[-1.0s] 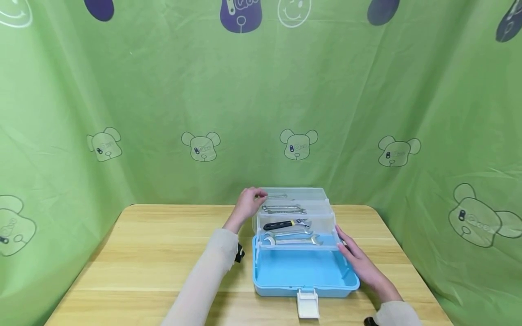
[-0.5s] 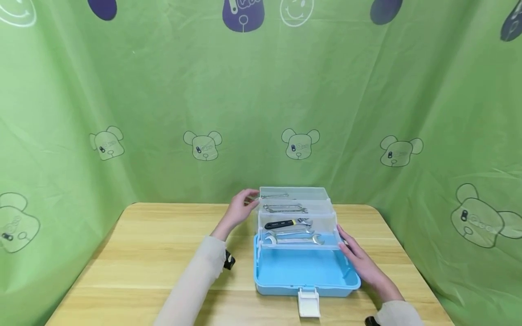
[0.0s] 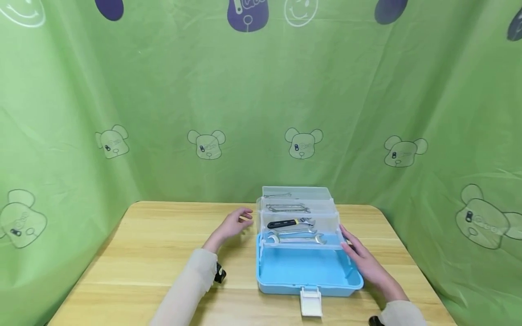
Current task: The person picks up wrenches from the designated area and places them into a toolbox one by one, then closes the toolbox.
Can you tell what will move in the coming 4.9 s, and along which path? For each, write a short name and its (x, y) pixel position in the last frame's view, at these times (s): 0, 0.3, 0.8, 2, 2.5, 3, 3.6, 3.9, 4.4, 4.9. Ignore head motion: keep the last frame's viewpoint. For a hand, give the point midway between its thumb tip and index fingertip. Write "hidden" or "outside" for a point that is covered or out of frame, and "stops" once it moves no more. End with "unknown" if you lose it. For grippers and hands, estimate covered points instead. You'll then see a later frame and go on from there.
left hand: (265, 215) (264, 212) (268, 205) (272, 212) (272, 211) (271, 206) (271, 202) (271, 201) (270, 194) (271, 196)
right hand: (353, 231) (356, 226) (353, 208) (343, 215) (343, 215) (345, 211) (351, 209) (353, 207) (361, 201) (364, 200)

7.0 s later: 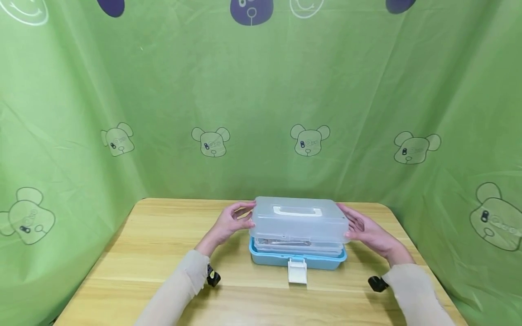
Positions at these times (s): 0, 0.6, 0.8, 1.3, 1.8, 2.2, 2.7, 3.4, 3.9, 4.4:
left hand: (267, 214) (268, 220) (268, 221) (268, 224) (268, 226) (269, 225) (275, 216) (289, 216) stops
right hand: (353, 218) (350, 219) (349, 220) (347, 221) (345, 222) (345, 221) (345, 221) (345, 222) (348, 224) (338, 248)

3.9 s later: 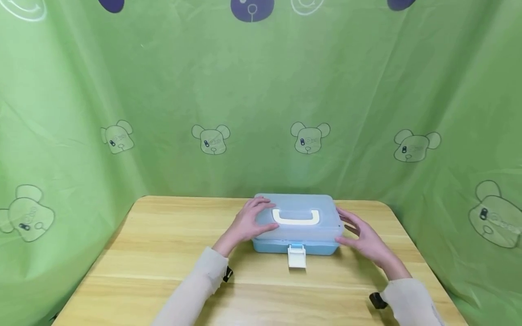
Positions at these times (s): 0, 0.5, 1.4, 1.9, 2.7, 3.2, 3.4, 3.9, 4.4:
right hand: (347, 222) (338, 246) (313, 255) (314, 253) (319, 244) (318, 235) (317, 234) (318, 226) (318, 225)

